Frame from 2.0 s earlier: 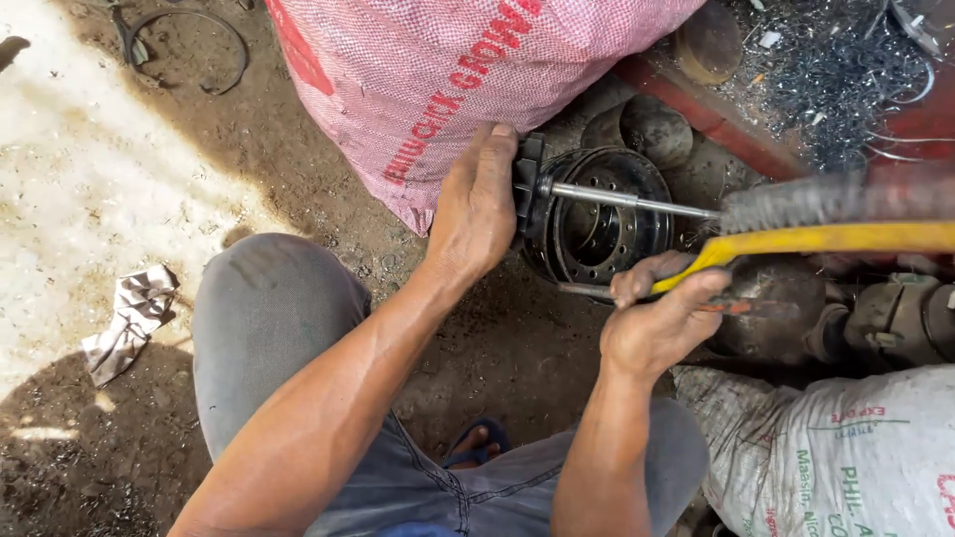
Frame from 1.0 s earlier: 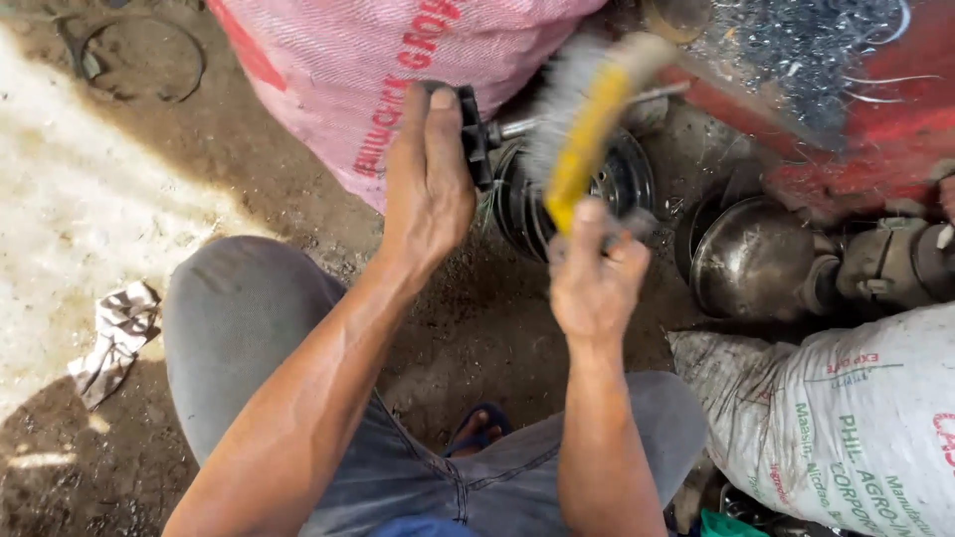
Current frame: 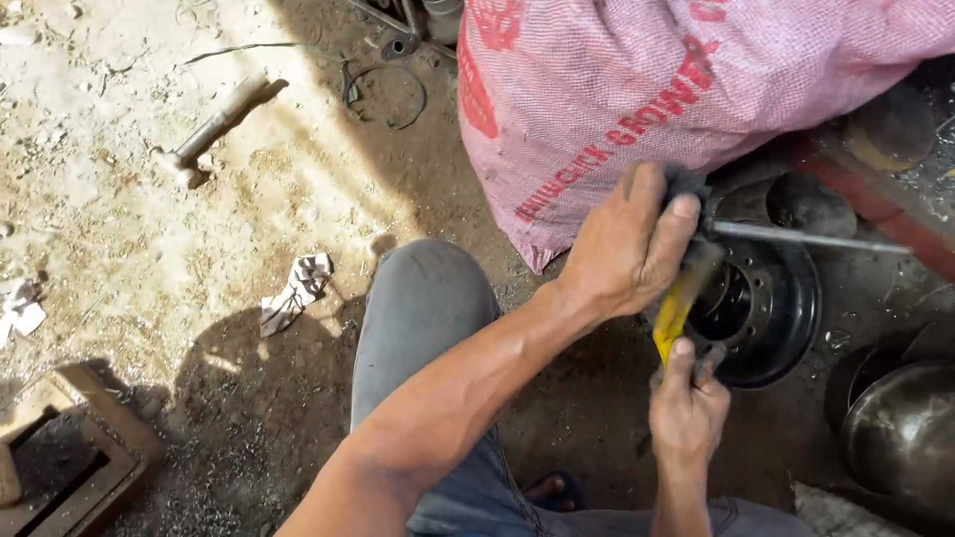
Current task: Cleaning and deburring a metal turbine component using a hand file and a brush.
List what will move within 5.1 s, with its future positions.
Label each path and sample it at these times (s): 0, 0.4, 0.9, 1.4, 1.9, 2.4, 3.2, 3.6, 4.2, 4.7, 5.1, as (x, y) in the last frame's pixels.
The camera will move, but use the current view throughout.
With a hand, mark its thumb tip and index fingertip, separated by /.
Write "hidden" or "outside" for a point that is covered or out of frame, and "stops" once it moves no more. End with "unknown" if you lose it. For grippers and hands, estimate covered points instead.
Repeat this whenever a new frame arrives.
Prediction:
metal turbine wheel with shaft: (704, 227) (681, 217) (683, 216) (674, 206) (649, 192) (658, 207) (663, 204) (639, 173) (637, 168) (673, 242) (726, 265)
yellow-handled wire brush: (682, 295) (683, 278) (692, 282) (667, 293) (749, 264) (913, 247) (781, 263) (769, 280) (814, 188) (868, 77) hidden
hacksaw blade with orange ends: (701, 370) (694, 348) (717, 341) (764, 340) (810, 338) (856, 337) (792, 353) (857, 258) (948, 125) (802, 304) (716, 366)
left hand: (687, 206)/(675, 199) (656, 197)/(663, 183) (664, 212)/(665, 185) (640, 171)/(651, 189) (624, 150)/(589, 136) (642, 164)/(642, 191) (642, 151)/(652, 192) (590, 127)/(633, 173) (593, 113)/(638, 171) (698, 277)/(674, 207) (724, 227)/(736, 196)
right hand: (683, 344)/(658, 387) (682, 324)/(646, 375) (698, 329)/(690, 394) (681, 336)/(650, 356) (743, 316)/(703, 360) (810, 291)/(757, 299) (762, 300)/(721, 346) (773, 325)/(724, 351) (857, 23)/(818, 50) (737, 305)/(726, 300) (711, 335)/(693, 342)

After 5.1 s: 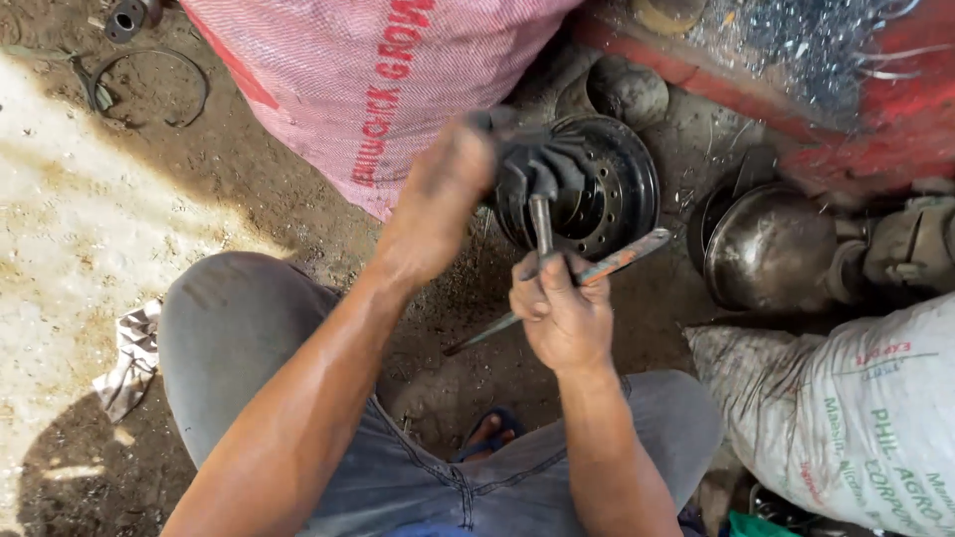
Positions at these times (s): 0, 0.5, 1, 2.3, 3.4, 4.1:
metal turbine wheel with shaft: (539, 186) (482, 194) (470, 184) (449, 175) (464, 200) (454, 210)
hacksaw blade with orange ends: (560, 291) (547, 258) (565, 242) (625, 299) (670, 285) (644, 256)
left hand: (483, 156)/(513, 113) (426, 123)/(499, 160) (411, 124)/(487, 158) (403, 136)/(438, 144) (437, 138)/(483, 161) (446, 168)/(474, 179)
right hand: (547, 262)/(534, 274) (553, 271)/(528, 244) (572, 251)/(543, 252) (533, 241)/(518, 194) (571, 227)/(552, 204) (535, 225)/(505, 194)

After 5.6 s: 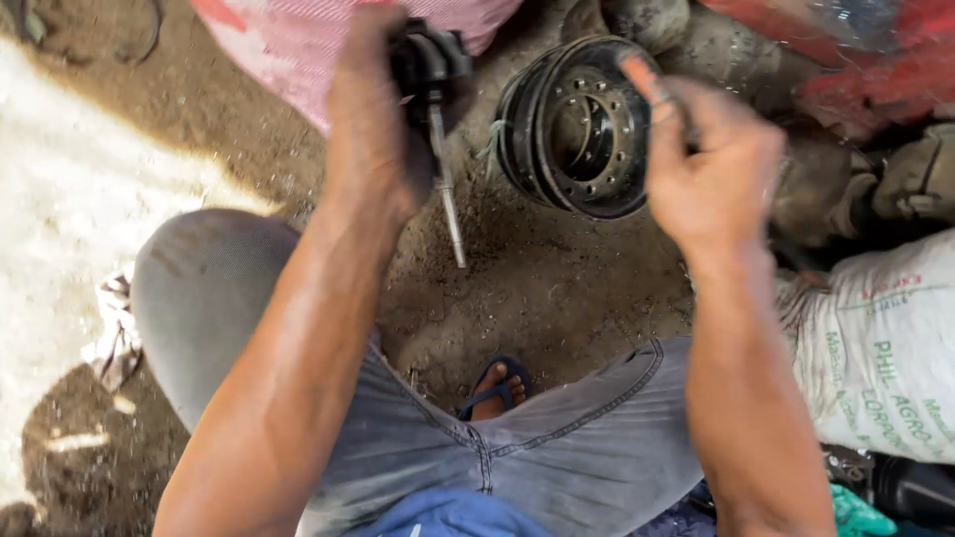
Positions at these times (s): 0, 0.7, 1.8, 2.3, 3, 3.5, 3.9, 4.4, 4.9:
metal turbine wheel with shaft: (433, 82) (509, 83) hidden hidden (491, 46) outside outside outside (435, 83)
hacksaw blade with orange ends: (721, 167) (581, 215) hidden hidden (599, 121) (742, 8) outside outside (683, 89)
left hand: (412, 10)/(418, 44) (545, 55)/(505, 52) outside unknown
right hand: (660, 109)/(641, 85) (576, 205)/(583, 221) (565, 185)/(586, 193) unknown

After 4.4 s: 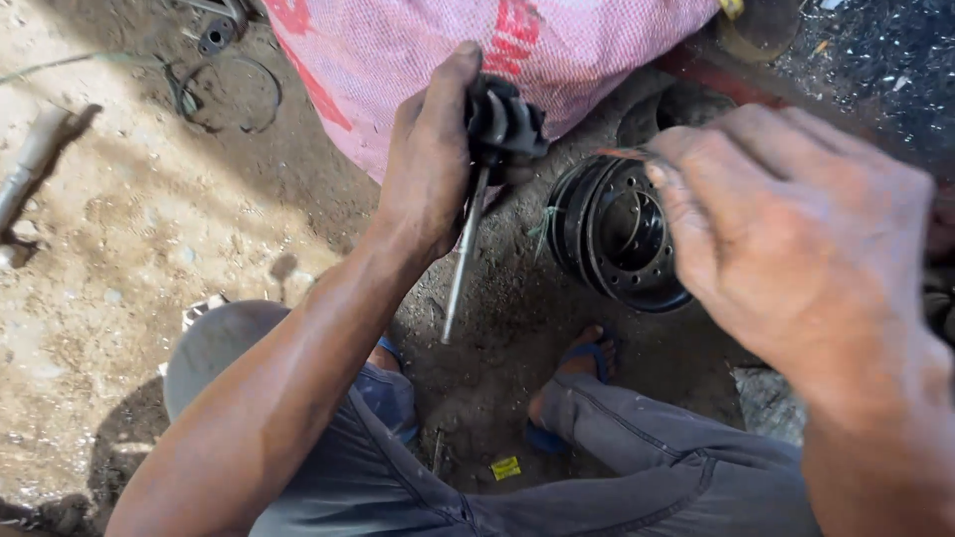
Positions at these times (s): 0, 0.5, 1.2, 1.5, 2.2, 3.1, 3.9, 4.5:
metal turbine wheel with shaft: (497, 134) (488, 205) (482, 188) (494, 188) (493, 215) (511, 204) (439, 209) (457, 211)
hacksaw blade with orange ends: (746, 186) (698, 241) (669, 232) (611, 245) (653, 238) (613, 164) (624, 267) (651, 266)
left hand: (470, 42)/(515, 113) (471, 156)/(503, 198) (451, 151)/(481, 156) (447, 158)/(485, 146) (468, 142)/(531, 204) (473, 150)/(512, 151) (390, 149)/(456, 155) (453, 172)/(466, 178)
right hand: (662, 155)/(656, 142) (572, 204)/(578, 207) (576, 201)/(591, 194) (532, 211)/(569, 225) (583, 204)/(578, 191) (544, 168)/(541, 166) (515, 275)/(511, 230) (534, 249)/(551, 248)

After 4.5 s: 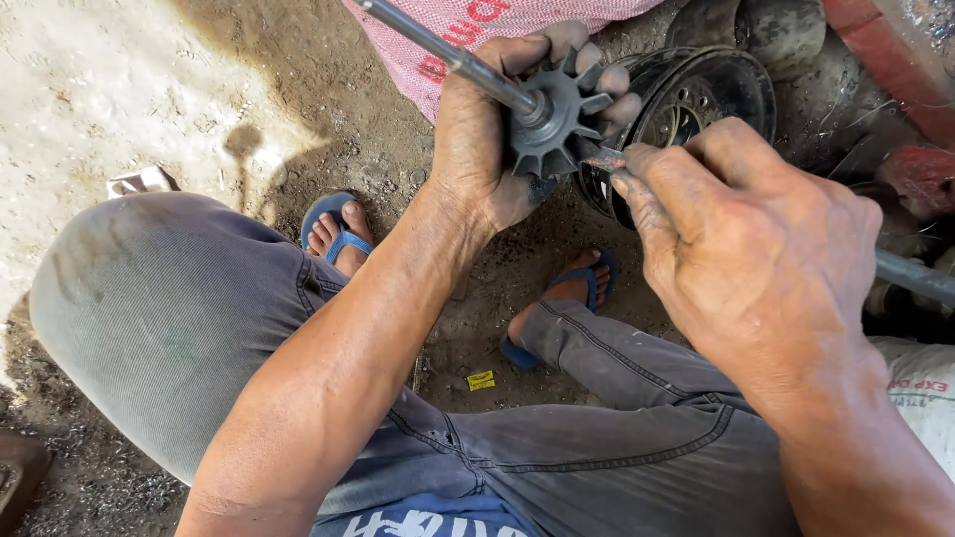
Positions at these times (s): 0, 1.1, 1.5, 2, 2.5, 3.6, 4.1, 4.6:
metal turbine wheel with shaft: (537, 110) (526, 116) (533, 118) (527, 108) (522, 109) (501, 108) (511, 118) (507, 115)
hacksaw blade with orange ends: (806, 239) (793, 275) (802, 265) (779, 253) (804, 262) (739, 276) (756, 294) (763, 299)
left hand: (546, 46)/(564, 60) (525, 51)/(549, 57) (534, 53)/(554, 65) (517, 42)/(532, 50) (512, 15)/(533, 50) (489, 6)/(504, 41) (512, 12)/(524, 52) (503, 12)/(513, 50)
right hand: (629, 184)/(655, 187) (612, 205)/(636, 202) (621, 195)/(651, 193) (607, 176)/(608, 169) (638, 179)/(627, 158) (601, 180)/(597, 180) (599, 210)/(616, 213) (605, 194)/(603, 169)

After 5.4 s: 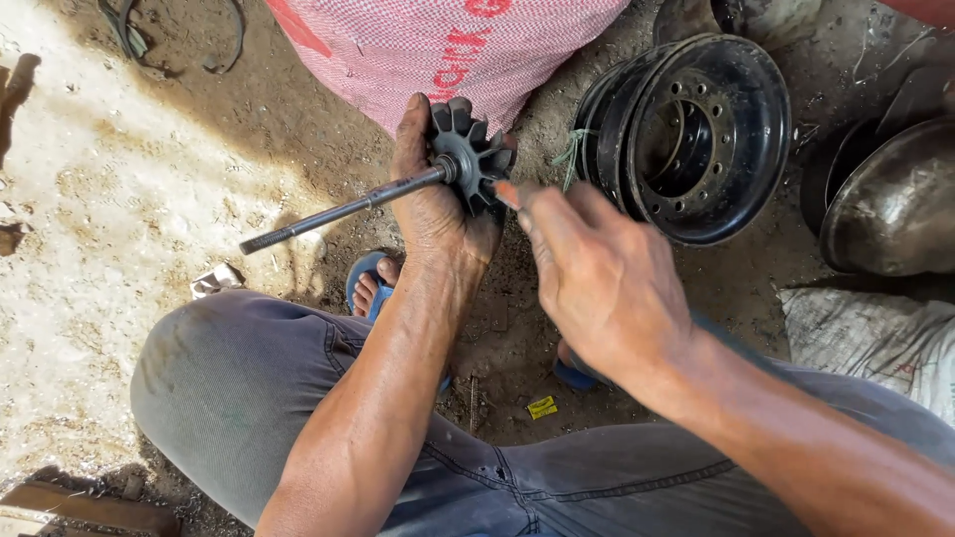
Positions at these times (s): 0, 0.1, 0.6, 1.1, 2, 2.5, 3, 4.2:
metal turbine wheel with shaft: (449, 167) (451, 167) (447, 155) (387, 157) (437, 119) (490, 53) (488, 90) (472, 103)
hacksaw blade with orange ends: (671, 303) (665, 304) (617, 271) (701, 251) (819, 246) outside outside (937, 194)
left hand: (418, 101)/(435, 120) (419, 102)/(435, 119) (408, 96)/(432, 109) (319, 83)/(380, 88) (410, 16)/(466, 54) outside outside outside
right hand: (538, 227)/(514, 197) (537, 225)/(516, 197) (532, 220)/(524, 208) (593, 200)/(588, 181) (653, 171)/(646, 157) (797, 82)/(778, 78) (699, 130)/(687, 56) (656, 143)/(633, 106)

